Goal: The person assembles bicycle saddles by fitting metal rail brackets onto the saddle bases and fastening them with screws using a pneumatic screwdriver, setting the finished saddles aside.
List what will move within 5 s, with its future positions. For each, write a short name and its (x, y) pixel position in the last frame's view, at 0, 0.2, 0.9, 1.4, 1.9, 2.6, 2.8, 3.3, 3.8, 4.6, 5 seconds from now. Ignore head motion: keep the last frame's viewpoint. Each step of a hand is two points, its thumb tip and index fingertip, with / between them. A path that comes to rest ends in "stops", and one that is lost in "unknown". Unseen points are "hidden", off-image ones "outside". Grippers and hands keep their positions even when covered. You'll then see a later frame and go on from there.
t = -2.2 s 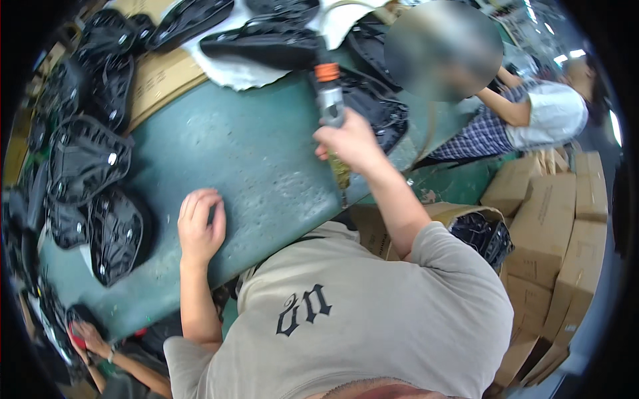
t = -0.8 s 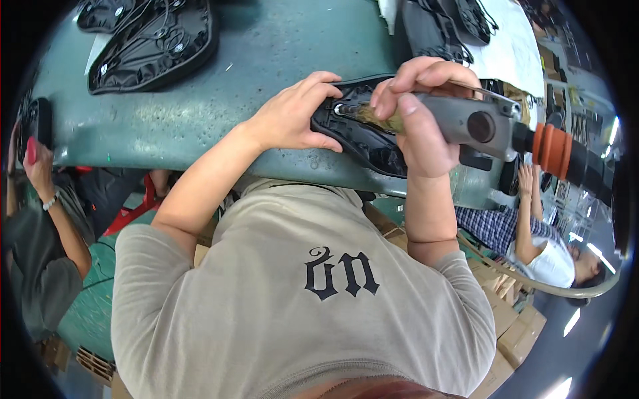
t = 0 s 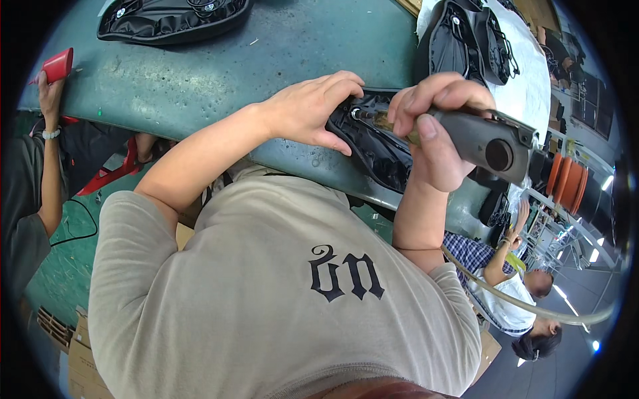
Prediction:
pneumatic screwdriver with orange collar: (469, 140) (473, 138) (469, 130) (508, 202) (500, 231) (472, 212) (480, 207) (501, 202) (487, 143) (470, 164) (463, 162)
black bicycle saddle with metal rails: (384, 142) (385, 144) (384, 149) (390, 144) (386, 116) (373, 105) (377, 110) (347, 125) (335, 121) hidden hidden
left hand: (343, 150)/(359, 95) (346, 148)/(361, 94) (344, 149)/(356, 97) (324, 146)/(324, 98) (347, 111)/(368, 71) (347, 99)/(356, 79) (345, 96)/(358, 75) (316, 92)/(338, 93) (313, 95)/(340, 91) unknown
right hand: (413, 120)/(444, 99) (417, 119)/(447, 99) (398, 115)/(427, 98) (485, 190)/(521, 151) (482, 223)/(516, 198) (434, 181)/(460, 177) (453, 186)/(477, 171) (501, 199)/(530, 177) (469, 127)/(483, 109) (452, 142)/(468, 132) (445, 139)/(461, 132)

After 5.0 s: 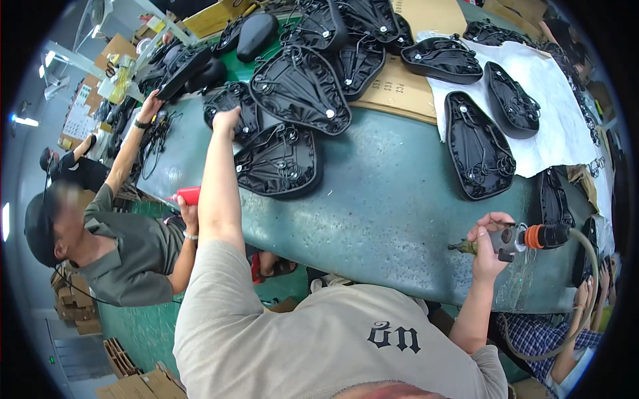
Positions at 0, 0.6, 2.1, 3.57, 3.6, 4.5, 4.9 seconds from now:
pneumatic screwdriver with orange collar: (501, 241) (500, 245) (426, 142) (509, 217) (509, 212) (489, 175) (513, 252)
black bicycle saddle with metal rails: (232, 108) (242, 194) (242, 194) (242, 194) (242, 194) (242, 194) hidden
black bicycle saddle with metal rails: (479, 148) (479, 148) (403, 238) (396, 217) (395, 215) (394, 226) (389, 209)
left hand: (234, 107)/(223, 117) (428, 161)/(416, 145) (389, 214)/(380, 209) (388, 197)/(400, 187) (386, 197)/(399, 187) (397, 228)/(400, 214) (401, 209)/(394, 191)
right hand: (480, 228)/(491, 215) (470, 232)/(494, 208) (410, 150)/(414, 140) (502, 207)/(506, 173) (499, 203)/(503, 171) (468, 179)/(471, 159) (524, 250)/(534, 210)

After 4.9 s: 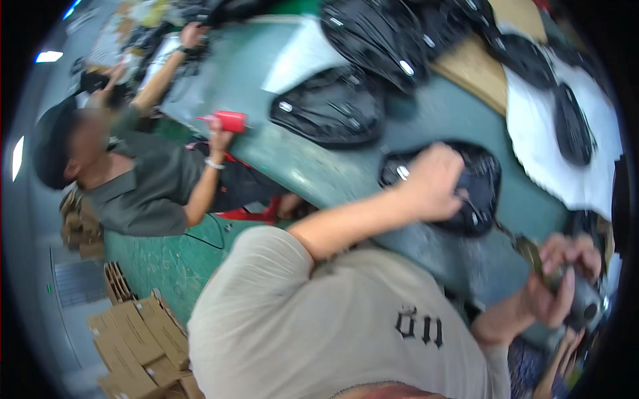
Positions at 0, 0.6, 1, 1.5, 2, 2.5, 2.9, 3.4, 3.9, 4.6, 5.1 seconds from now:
pneumatic screwdriver with orange collar: (559, 281) (529, 274) (524, 263) (555, 285) (541, 247) (552, 263) (568, 249) (520, 269) (523, 292) (485, 264) (487, 260)
black bicycle saddle with metal rails: (449, 188) (445, 181) (449, 190) (433, 187) (342, 108) (327, 61) stops
black bicycle saddle with metal rails: (584, 227) (584, 227) (584, 227) (584, 227) (584, 227) (584, 227) (581, 255) (521, 232) (481, 226) (463, 226) (457, 239)
left hand: (457, 191)/(456, 170) (443, 180)/(447, 164) (446, 185)/(450, 172) (430, 187)/(429, 175) (325, 100)/(311, 106) (337, 57)/(319, 63) (383, 139)/(380, 121) (431, 208)/(445, 177) (435, 256)/(445, 201) stops
right hand: (566, 283)/(587, 252) (506, 247)/(530, 236) (498, 246)/(515, 234) (548, 268)/(565, 248) (526, 230)/(538, 219) (548, 244)/(557, 239) (570, 236)/(570, 237) (503, 276)/(509, 265) (511, 284)/(537, 258) (454, 251)/(471, 242) (459, 253)/(470, 228)

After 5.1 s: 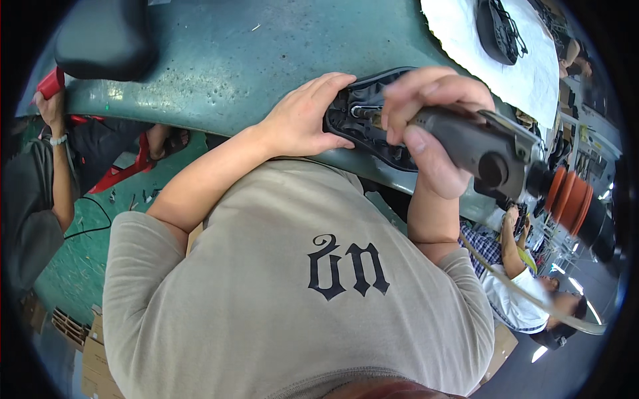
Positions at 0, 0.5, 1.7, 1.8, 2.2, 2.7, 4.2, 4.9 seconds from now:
pneumatic screwdriver with orange collar: (464, 142) (519, 216) (523, 213) (525, 196) (499, 107) (521, 127) (479, 149) (481, 119)
black bicycle saddle with metal rails: (384, 118) (385, 90) (341, 93) (335, 97) (334, 96) (330, 95) (115, 15) (115, 15)
black bicycle saddle with metal rails: hidden hidden hidden hidden (497, 173) hidden (425, 90) (402, 87)
left hand: (346, 142)/(356, 80) (325, 102)/(347, 42) (323, 65)/(338, 54) (314, 65)/(331, 57) (317, 66)/(338, 53) (311, 69)/(334, 57) (353, 129)/(374, 75) (354, 126)/(367, 80)
right hand: (413, 133)/(431, 94) (517, 220)/(552, 190) (532, 223)/(564, 195) (534, 203)/(562, 172) (491, 93)/(503, 64) (521, 115)/(534, 78) (442, 152)/(453, 134) (425, 98)/(448, 88)

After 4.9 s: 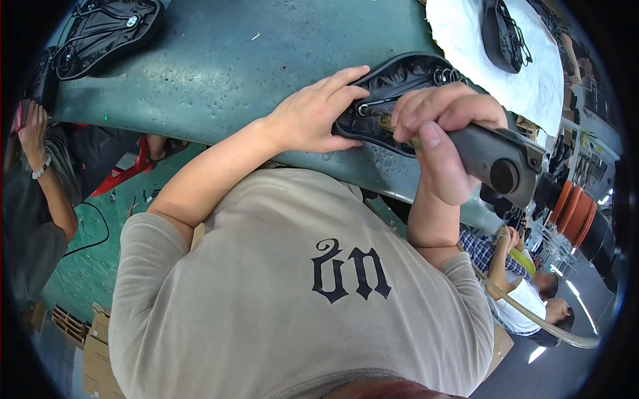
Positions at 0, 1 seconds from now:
pneumatic screwdriver with orange collar: (477, 152) (527, 236)
black bicycle saddle with metal rails: (401, 102) (380, 100)
left hand: (352, 138)/(366, 94) (297, 121)/(312, 65)
right hand: (422, 128)/(447, 118) (530, 245)/(565, 222)

